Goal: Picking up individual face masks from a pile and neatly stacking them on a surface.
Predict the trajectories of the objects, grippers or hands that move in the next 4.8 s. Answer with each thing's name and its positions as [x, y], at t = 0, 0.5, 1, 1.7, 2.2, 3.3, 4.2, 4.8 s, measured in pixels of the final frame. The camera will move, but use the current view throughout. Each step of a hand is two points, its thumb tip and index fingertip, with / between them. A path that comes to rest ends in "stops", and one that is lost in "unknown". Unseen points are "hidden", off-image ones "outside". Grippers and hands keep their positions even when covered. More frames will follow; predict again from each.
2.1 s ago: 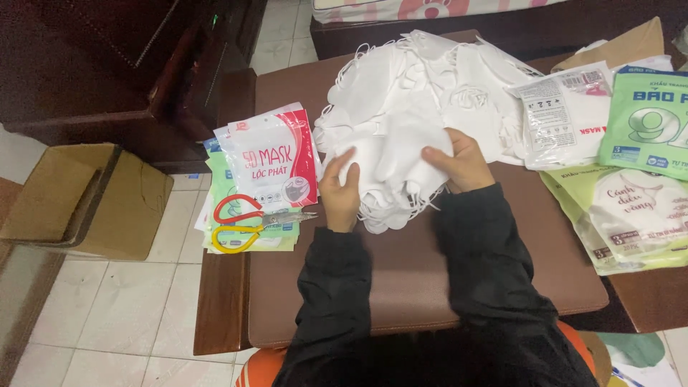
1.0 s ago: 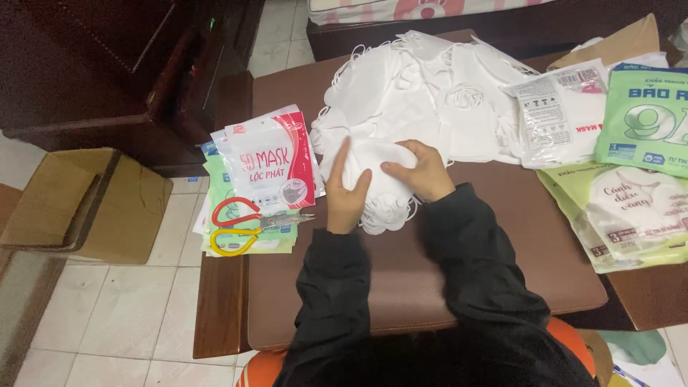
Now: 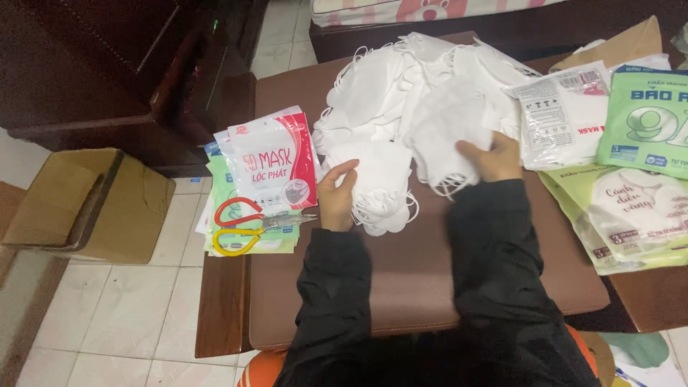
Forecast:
stack of white face masks: [372, 181] [371, 177] [374, 177] [335, 165] [333, 165] [373, 180] [375, 182] [368, 180]
white folded face mask: hidden hidden hidden hidden [459, 141] [454, 134] [388, 166] [408, 146]
left hand: [352, 172]/[352, 162] [350, 168]/[348, 155] [353, 167]/[352, 155] [307, 162]/[311, 154] [304, 167]/[308, 156] [359, 171]/[359, 161] [352, 167]/[354, 166] [356, 169]/[340, 150]
right hand: [456, 145]/[473, 137] [462, 155]/[493, 133] [483, 130]/[497, 126] [378, 178]/[403, 147] [374, 178]/[396, 148] [479, 129]/[489, 127] [419, 153]/[424, 151] [441, 143]/[444, 144]

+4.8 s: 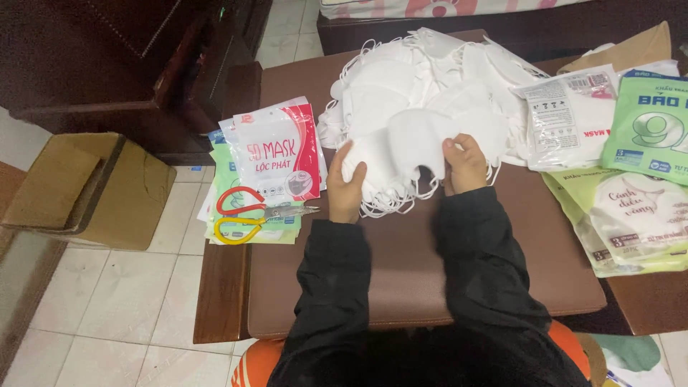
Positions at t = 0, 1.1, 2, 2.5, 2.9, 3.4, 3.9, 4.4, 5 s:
stack of white face masks: [376, 174] [389, 175] [383, 178] [400, 173] [396, 185] [396, 192] [405, 193] [401, 184] [393, 177]
white folded face mask: hidden [468, 140] [383, 159] hidden hidden hidden hidden hidden hidden
left hand: [364, 163]/[349, 142] [372, 169]/[374, 159] [361, 167]/[335, 146] [375, 231]/[376, 176] [399, 213]/[393, 184] [389, 213]/[393, 184] [408, 213]/[402, 186] [407, 215]/[394, 177] [394, 176]/[377, 160]
right hand: [451, 139]/[454, 141] [498, 137]/[508, 135] [423, 169]/[436, 117] [405, 188]/[408, 163] [400, 206]/[403, 176] [402, 205]/[401, 184] [412, 203]/[409, 188] [408, 206]/[404, 174] [411, 187]/[414, 163]

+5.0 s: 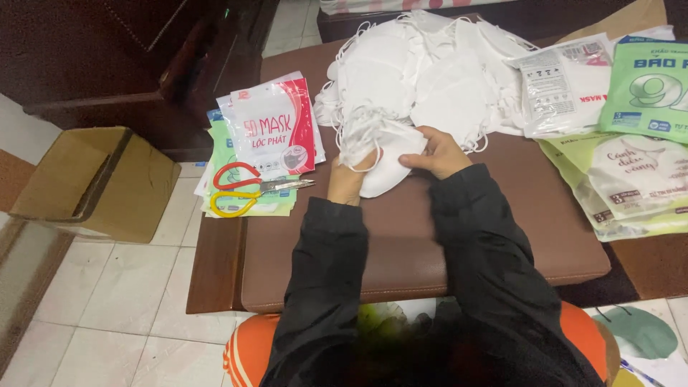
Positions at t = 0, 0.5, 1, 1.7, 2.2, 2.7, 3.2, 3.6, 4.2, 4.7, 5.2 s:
left hand: [382, 150]/[366, 139] [369, 147]/[357, 132] [363, 146]/[358, 136] [366, 139]/[368, 133] [365, 138]/[368, 134] [362, 142]/[363, 136] [360, 143]/[362, 137] stops
right hand: [399, 161]/[402, 138] [410, 160]/[403, 133] [410, 154]/[408, 115] [400, 152]/[401, 141] [398, 153]/[396, 138] [395, 153]/[406, 103] [398, 150]/[392, 131] [394, 155]/[393, 130] [392, 151]/[392, 121] [388, 164]/[388, 132] [384, 163]/[390, 117]

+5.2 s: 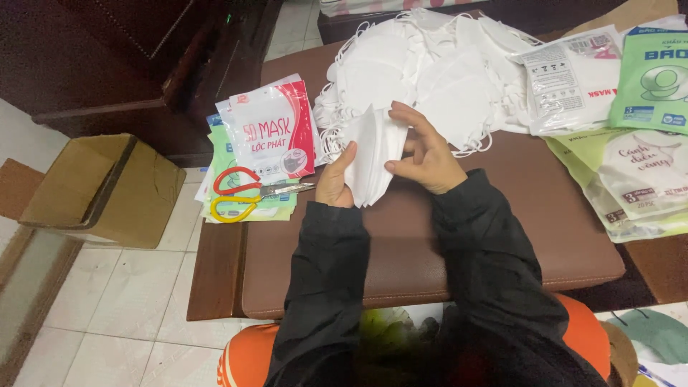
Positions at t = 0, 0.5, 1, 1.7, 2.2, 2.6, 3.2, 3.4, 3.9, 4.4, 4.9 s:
stack of white face masks: [374, 155] [373, 154] [373, 154] [374, 155] [374, 155] [381, 146] [388, 139] [388, 140] [454, 97] [464, 95] [463, 94]
pink and white 5D mask bag: [269, 132] [269, 132] [269, 132] [269, 132] [269, 132] [269, 132] [265, 133] [264, 134] [376, 150] [383, 156] [381, 156]
left hand: [356, 145]/[358, 140] [354, 145]/[359, 139] [356, 146]/[361, 141] [356, 146]/[359, 141] [355, 145]/[355, 139] [365, 139]/[347, 136] [310, 167]/[293, 159] [299, 164]/[298, 160] [347, 184]/[343, 187] [422, 157]/[403, 142] [432, 159]/[402, 116]
right hand: [384, 163]/[390, 116] [385, 164]/[383, 135] [387, 153]/[387, 137] [389, 149]/[392, 112] [390, 148]/[389, 116] [391, 146]/[399, 127] [399, 138]/[409, 120] [400, 139]/[411, 123] [465, 110]/[484, 101] [475, 105]/[498, 99] [476, 107]/[498, 101]

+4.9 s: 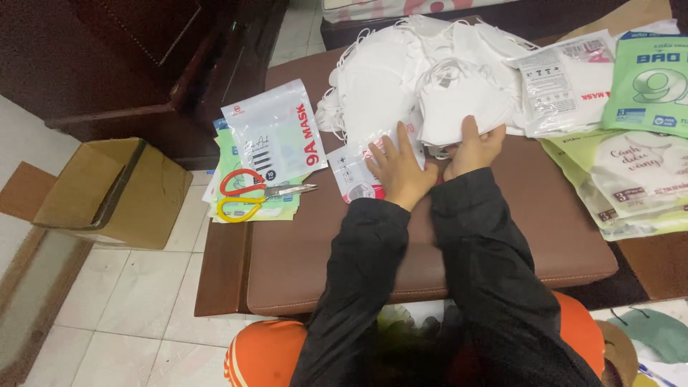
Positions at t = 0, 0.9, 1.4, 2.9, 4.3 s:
stack of white face masks: [460, 102] [458, 163] [476, 197] [488, 199] [484, 208]
pink and white 5D mask bag: [378, 164] [362, 171] [360, 171] [408, 205] [378, 207]
left hand: [429, 166]/[400, 125] [395, 187]/[392, 160] [387, 182]/[387, 184] [403, 229]/[405, 205] [377, 217]/[388, 206]
right hand: [473, 115]/[495, 109] [476, 157]/[484, 146] [500, 189]/[523, 170] [395, 238]/[395, 229] [484, 206]/[523, 186]

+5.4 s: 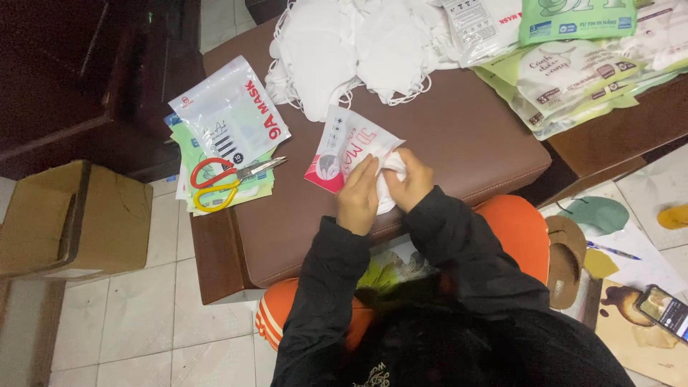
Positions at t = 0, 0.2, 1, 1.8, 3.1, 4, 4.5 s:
stack of white face masks: [388, 181] [386, 182] [382, 174] [362, 162] hidden hidden hidden
pink and white 5D mask bag: [353, 153] [348, 159] [361, 159] [362, 160] [383, 161] [551, 4] [551, 4]
left hand: [374, 175]/[379, 160] [375, 176]/[382, 163] [391, 183]/[399, 174] [392, 185]/[399, 171] [336, 170]/[334, 153] [342, 174]/[345, 163] [332, 173]/[337, 166]
right hand: [384, 169]/[389, 155] [382, 174]/[395, 160] [386, 164]/[391, 164] [380, 176]/[384, 165] [405, 190]/[411, 181] [419, 78]/[418, 63] [418, 70]/[426, 65]

